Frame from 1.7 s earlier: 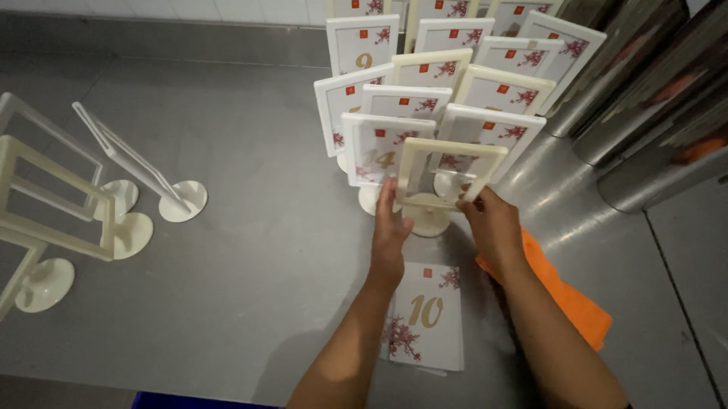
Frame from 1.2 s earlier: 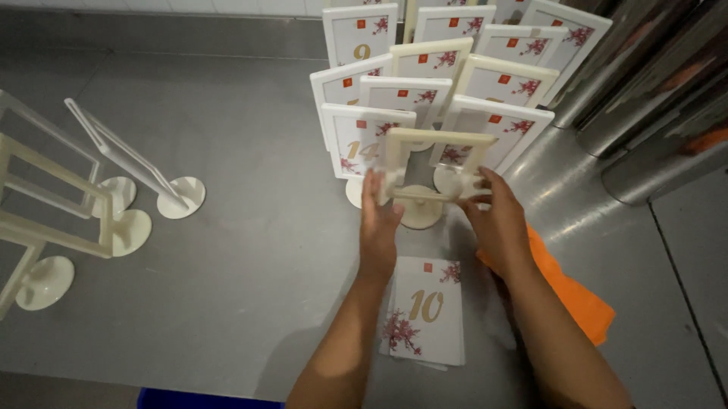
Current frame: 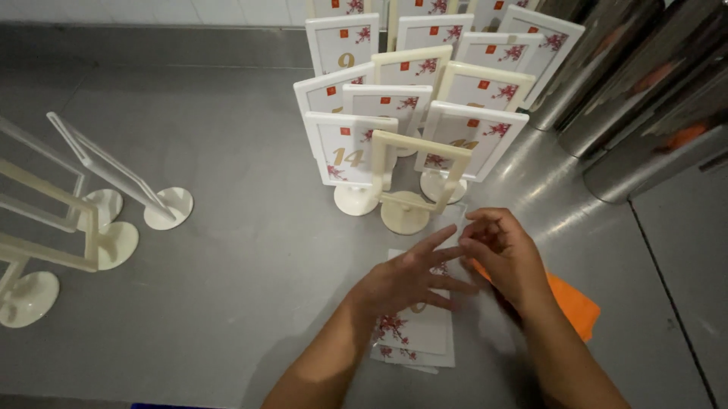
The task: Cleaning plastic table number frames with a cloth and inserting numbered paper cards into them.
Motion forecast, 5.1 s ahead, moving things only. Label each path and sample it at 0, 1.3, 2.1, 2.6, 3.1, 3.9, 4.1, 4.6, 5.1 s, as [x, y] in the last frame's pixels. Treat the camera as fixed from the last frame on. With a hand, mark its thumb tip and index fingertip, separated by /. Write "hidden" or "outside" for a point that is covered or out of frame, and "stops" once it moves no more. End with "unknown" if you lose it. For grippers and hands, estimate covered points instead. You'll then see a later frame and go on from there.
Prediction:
orange cloth: [568, 302] [444, 233] [421, 248] [415, 249] [416, 253] [401, 279] [440, 243] [449, 242] [437, 244]
clear plastic sheet: [438, 261] [429, 258] [412, 259] [401, 257] [392, 253] [396, 245] [418, 260] stops
left hand: [410, 254]/[453, 230] [392, 232]/[443, 218] [379, 223]/[432, 213] [366, 222]/[421, 210] [345, 217]/[401, 196] [350, 221]/[404, 199] [387, 229]/[436, 213] [380, 234]/[440, 222] [385, 235]/[443, 225]
right hand: [464, 244]/[466, 219] [454, 261]/[447, 220] [436, 281]/[424, 237] [430, 287]/[419, 246] [437, 290]/[419, 251] [426, 310]/[403, 272] [451, 271]/[441, 233] [460, 262]/[455, 225] [446, 265]/[441, 232]

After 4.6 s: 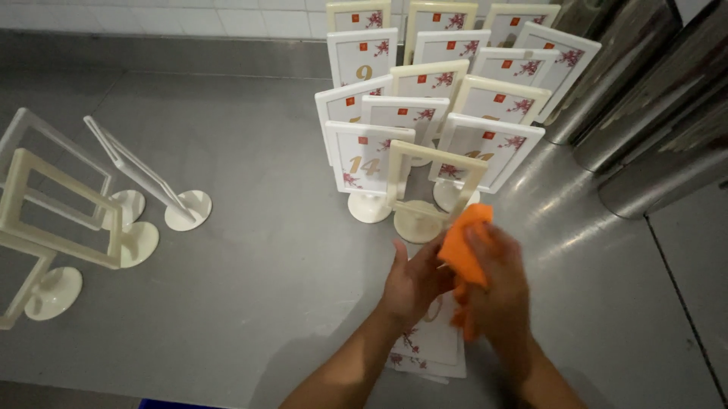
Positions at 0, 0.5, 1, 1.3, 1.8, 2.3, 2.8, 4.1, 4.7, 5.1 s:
orange cloth: [464, 250] [453, 251] [440, 254] [429, 267] [441, 266] [444, 262] [445, 269] [530, 285] [505, 255] [475, 253]
clear plastic sheet: [435, 270] [434, 272] [418, 270] [407, 262] [401, 259] [410, 263] [428, 272] [432, 264] [412, 261] [416, 261]
left hand: [394, 241]/[454, 232] [399, 242]/[456, 234] [387, 234]/[440, 224] [369, 227]/[425, 210] [357, 225]/[414, 205] [376, 230]/[437, 217] [403, 238]/[455, 249] [414, 244]/[399, 217] [365, 230]/[419, 211] [375, 233]/[421, 208]
right hand: [473, 272]/[469, 234] [459, 274]/[455, 241] [450, 285]/[440, 248] [457, 304]/[428, 259] [462, 307]/[435, 266] [458, 287]/[438, 256] [453, 294]/[442, 258] [444, 293]/[449, 277] [488, 270]/[505, 242] [481, 276]/[477, 233]

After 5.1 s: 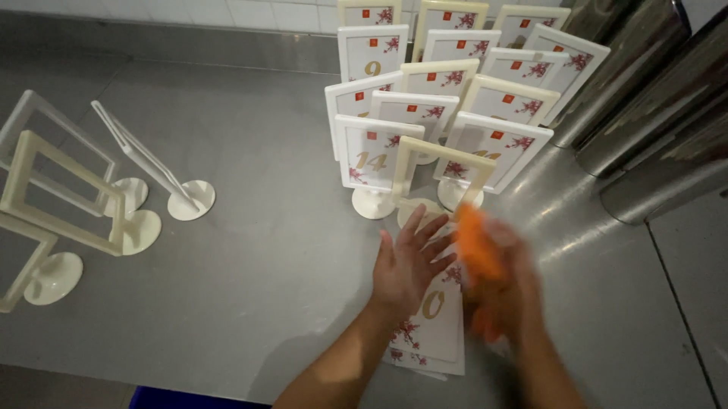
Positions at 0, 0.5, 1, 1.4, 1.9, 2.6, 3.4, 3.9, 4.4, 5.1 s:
orange cloth: [478, 252] [436, 268] [447, 267] [464, 259] [450, 265] [454, 254] [438, 268] [474, 248] [497, 254] [501, 266]
clear plastic sheet: [419, 258] [413, 261] [433, 275] [442, 276] [435, 276] [422, 264] [414, 262] [439, 271] [444, 257] [466, 250]
left hand: [379, 228]/[425, 206] [376, 229]/[429, 209] [420, 242]/[460, 233] [420, 250]/[470, 250] [412, 246]/[458, 234] [387, 226]/[439, 211] [382, 223]/[434, 208] [430, 238]/[462, 236] [430, 257]/[450, 235] [403, 200]/[387, 175]
right hand: [483, 275]/[481, 232] [458, 306]/[431, 266] [459, 292]/[449, 259] [474, 284]/[470, 248] [465, 292]/[456, 256] [464, 293]/[448, 253] [465, 310]/[438, 269] [481, 279]/[474, 242] [492, 256]/[499, 230] [500, 256]/[490, 249]

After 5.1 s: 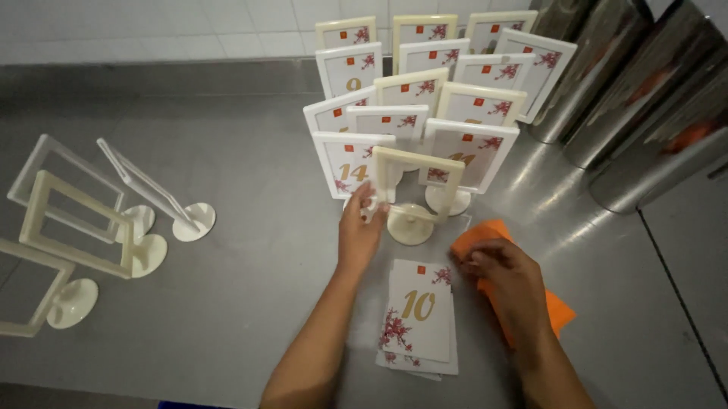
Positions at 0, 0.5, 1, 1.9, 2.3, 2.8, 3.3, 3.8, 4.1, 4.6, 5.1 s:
cream plastic frame stand: [415, 186] [389, 190] [384, 213] [386, 223] [391, 224] [394, 225] [398, 226] [393, 226] [392, 225] [393, 227] [421, 199]
clear plastic sheet: [446, 250] [467, 247] [471, 233] [444, 221] [431, 224] [441, 225] [443, 222] [435, 223] [427, 223] [403, 227] [421, 201]
left hand: [385, 207]/[369, 184] [354, 198]/[349, 189] [338, 222]/[341, 207] [347, 229]/[352, 213] [354, 230]/[359, 214] [356, 230]/[358, 218] [358, 234]/[362, 221] [363, 232]/[359, 222] [362, 235]/[361, 225] [362, 234]/[362, 229] [387, 208]/[390, 206]
right hand: [478, 254]/[469, 248] [504, 246]/[496, 237] [532, 235]/[536, 228] [493, 218]/[492, 211] [470, 228]/[465, 223] [476, 223]/[506, 194] [490, 217]/[493, 205] [486, 224]/[471, 218] [481, 225]/[464, 219] [471, 227]/[454, 220] [438, 217]/[434, 213]

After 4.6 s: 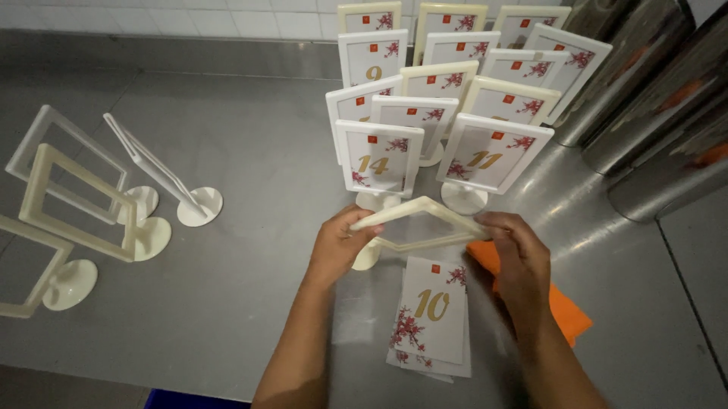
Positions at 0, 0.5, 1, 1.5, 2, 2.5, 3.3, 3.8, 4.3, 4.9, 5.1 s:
cream plastic frame stand: [416, 224] [446, 196] [447, 198] [444, 199] [450, 179] [440, 174] stops
orange cloth: [489, 260] [489, 260] [489, 260] [489, 260] [489, 260] [489, 260] [489, 260] [508, 256] [507, 256] [477, 225] [447, 246]
number 10 paper card: [432, 304] [432, 304] [432, 304] [432, 304] [432, 304] [435, 303] [445, 281] [435, 250] [434, 244] [450, 262] [464, 252]
clear plastic sheet: [430, 225] [446, 198] [446, 200] [444, 201] [450, 179] [440, 175] stops
left hand: [381, 229]/[381, 223] [406, 203]/[409, 202] [413, 212]/[412, 209] [413, 218]/[408, 205] [411, 214]/[403, 190] [432, 265]/[428, 238] [431, 251]/[429, 236] [408, 222]/[454, 235] [396, 226]/[445, 225] [416, 248]/[461, 246] [410, 244]/[457, 240]
right hand: [499, 229]/[481, 221] [460, 216]/[455, 211] [460, 222]/[456, 219] [458, 228]/[465, 215] [463, 210]/[467, 202] [455, 282]/[457, 247] [469, 259]/[471, 242] [485, 251]/[501, 224] [517, 242]/[519, 220] [475, 259]/[472, 231] [447, 282]/[444, 260]

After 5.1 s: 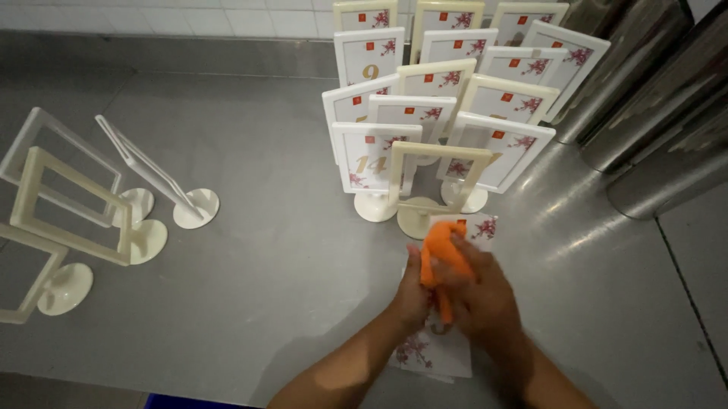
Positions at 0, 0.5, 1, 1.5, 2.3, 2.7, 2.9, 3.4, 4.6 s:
orange cloth: [445, 256] [432, 258] [439, 257] [455, 251] [432, 281] [429, 281] [453, 255] stops
number 10 paper card: [461, 252] [443, 244] [432, 248] [428, 248] [426, 241] [414, 237] [411, 235] [440, 257] [443, 258]
left hand: [406, 245]/[454, 239] [396, 237]/[439, 238] [398, 232]/[446, 229] [394, 235]/[443, 232] [386, 228]/[442, 224] [373, 223]/[421, 210] [371, 225]/[417, 210] [408, 238]/[457, 245] [422, 244]/[462, 255]
right hand: [444, 283]/[441, 261] [442, 287]/[434, 256] [446, 291]/[435, 271] [461, 278]/[451, 258] [446, 305]/[434, 290] [447, 304]/[431, 291] [461, 282]/[447, 262] [455, 284]/[449, 267] [462, 274]/[448, 255]

